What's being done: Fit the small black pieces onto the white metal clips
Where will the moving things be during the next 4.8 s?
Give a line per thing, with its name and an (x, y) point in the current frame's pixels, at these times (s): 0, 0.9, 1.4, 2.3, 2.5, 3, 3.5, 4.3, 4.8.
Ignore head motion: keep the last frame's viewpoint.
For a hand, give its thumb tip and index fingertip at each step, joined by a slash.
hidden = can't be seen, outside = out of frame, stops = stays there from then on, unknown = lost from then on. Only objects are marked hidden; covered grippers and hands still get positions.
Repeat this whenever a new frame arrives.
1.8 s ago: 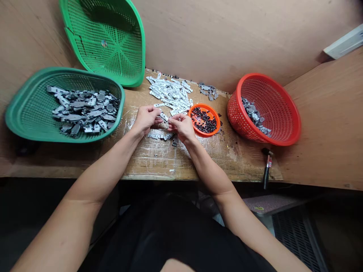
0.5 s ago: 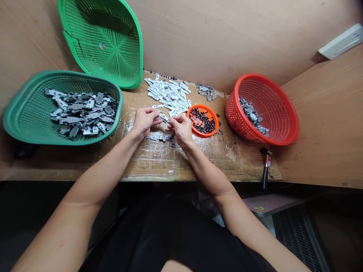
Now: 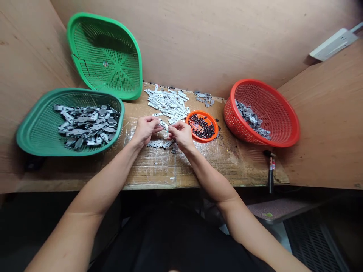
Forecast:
left hand: (163, 121)/(159, 121) (163, 121)/(161, 122) (165, 121)/(162, 119) (162, 124)/(163, 120) (162, 124)/(164, 119) (162, 123)/(164, 118) (164, 123)/(164, 121) (166, 119)/(162, 126) (169, 124)/(164, 124)
right hand: (166, 126)/(173, 128) (164, 125)/(171, 129) (166, 123)/(169, 131) (166, 125)/(168, 130) (166, 124)/(167, 130) (166, 124)/(167, 130) (165, 126)/(167, 130) (166, 125)/(165, 126) (164, 131)/(166, 129)

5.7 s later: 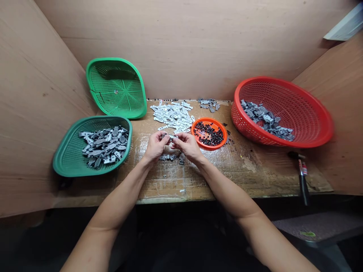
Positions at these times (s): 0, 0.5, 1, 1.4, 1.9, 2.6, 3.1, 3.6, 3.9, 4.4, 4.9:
white metal clip: (172, 138) (172, 141) (173, 140) (173, 140) (174, 142) (174, 139) (174, 139) (177, 143) (178, 145) (178, 144) (166, 134)
grey metal plate: hidden hidden hidden hidden hidden hidden hidden hidden hidden (180, 143) (190, 127)
left hand: (173, 136)/(169, 137) (173, 138)/(171, 146) (176, 140)/(173, 143) (175, 143)/(172, 148) (176, 144)/(173, 150) (179, 140)/(175, 142) (180, 140)/(175, 141) (183, 145)/(178, 147) (183, 145)/(178, 150) (181, 144)/(178, 152) (165, 135)/(166, 135)
right hand: (171, 139)/(173, 138) (173, 144)/(169, 144) (175, 141)/(176, 145) (176, 141)/(174, 146) (176, 143)/(178, 148) (173, 142)/(178, 144) (175, 138)/(179, 144) (175, 139)/(184, 147) (176, 139)/(185, 147) (176, 137)/(185, 146) (188, 129)/(189, 138)

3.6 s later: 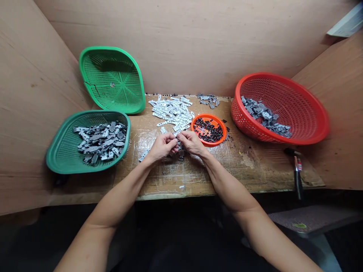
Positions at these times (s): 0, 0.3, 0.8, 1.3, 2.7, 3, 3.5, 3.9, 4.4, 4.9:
white metal clip: (176, 139) (177, 141) (177, 141) (165, 129) (168, 132) (172, 136) (172, 131) (175, 136) stops
grey metal plate: hidden hidden (180, 139) (189, 124) (186, 146) stops
left hand: (183, 141)/(177, 143) (183, 141)/(177, 146) (181, 140)/(177, 148) (164, 131)/(166, 131) (171, 133)/(171, 132) (175, 134)/(174, 134) (171, 127)/(166, 129) (175, 132)/(171, 133) stops
right hand: (175, 135)/(183, 143) (176, 135)/(184, 143) (176, 133)/(184, 142) (187, 125)/(189, 134) (200, 133)/(197, 135) (205, 129)/(203, 128) (203, 128)/(201, 129) (192, 132)/(192, 132) (178, 140)/(180, 142) (202, 122)/(200, 123)

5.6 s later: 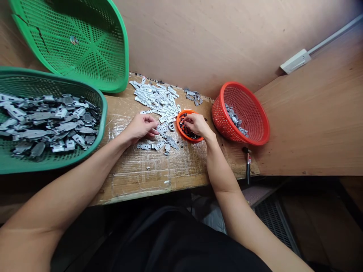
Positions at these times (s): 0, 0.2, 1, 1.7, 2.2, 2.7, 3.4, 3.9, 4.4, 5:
white metal clip: (162, 129) (161, 129) (160, 131) (160, 133) (158, 131) (159, 131) (160, 131) (160, 130) (152, 123) (153, 124)
grey metal plate: (171, 141) (171, 141) hidden hidden hidden hidden hidden hidden hidden (174, 128)
left hand: (161, 125)/(156, 126) (160, 125)/(157, 125) (161, 127)/(157, 128) (161, 128)/(157, 129) (157, 126)/(155, 126) (158, 126)/(156, 126) (158, 125)/(155, 126) (157, 124)/(155, 125) (150, 117)/(147, 119) (152, 119)/(148, 118)
right hand: (185, 123)/(184, 125) (182, 123)/(181, 126) (161, 130)/(162, 132) (158, 129)/(161, 129) (161, 137)/(163, 135) (162, 135)/(164, 135) (165, 132)/(166, 133) (168, 125)/(160, 127) (163, 127)/(162, 132) (177, 127)/(178, 129)

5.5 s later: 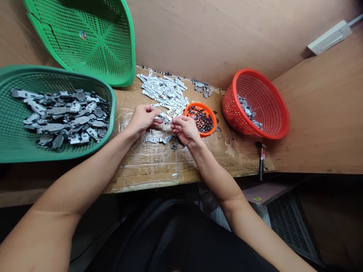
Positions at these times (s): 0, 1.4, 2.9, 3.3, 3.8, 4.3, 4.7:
white metal clip: (165, 117) (169, 122) (175, 122) (176, 126) (138, 119) (80, 108) (80, 108)
white metal clip: (165, 140) (165, 140) hidden hidden hidden (169, 130) (168, 130)
left hand: (161, 113)/(158, 113) (172, 122)/(170, 120) (175, 122)/(171, 121) (174, 129)/(174, 126) (171, 135)/(165, 132) (166, 136)/(161, 133) (166, 131)/(168, 128)
right hand: (169, 119)/(174, 121) (166, 123)/(171, 130) (175, 124)/(177, 123) (179, 122)/(181, 126) (178, 102)/(178, 106) (194, 120)/(193, 122) (192, 123)/(193, 124)

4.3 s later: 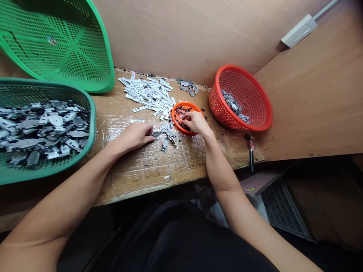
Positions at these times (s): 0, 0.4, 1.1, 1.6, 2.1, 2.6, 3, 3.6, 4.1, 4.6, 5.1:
white metal clip: (157, 134) (156, 134) (151, 134) (152, 133) (151, 132) (151, 134) (151, 133) stops
left hand: (155, 140)/(149, 138) (154, 135)/(156, 132) (152, 128)/(153, 123) (151, 129)/(151, 124) (151, 129)/(149, 124) (151, 128)/(150, 124) (151, 127)/(151, 126) (152, 130)/(152, 126) (152, 127)/(150, 124) (152, 126)/(149, 123) (151, 125)/(147, 122)
right hand: (182, 121)/(182, 123) (181, 124)/(182, 125) (157, 138)/(160, 139) (177, 119)/(176, 121) (180, 121)/(180, 122) (172, 126)/(171, 128) (155, 129)/(148, 130) (156, 131)/(156, 133) (155, 130)/(157, 131) (147, 138)/(157, 131) (165, 130)/(168, 133)

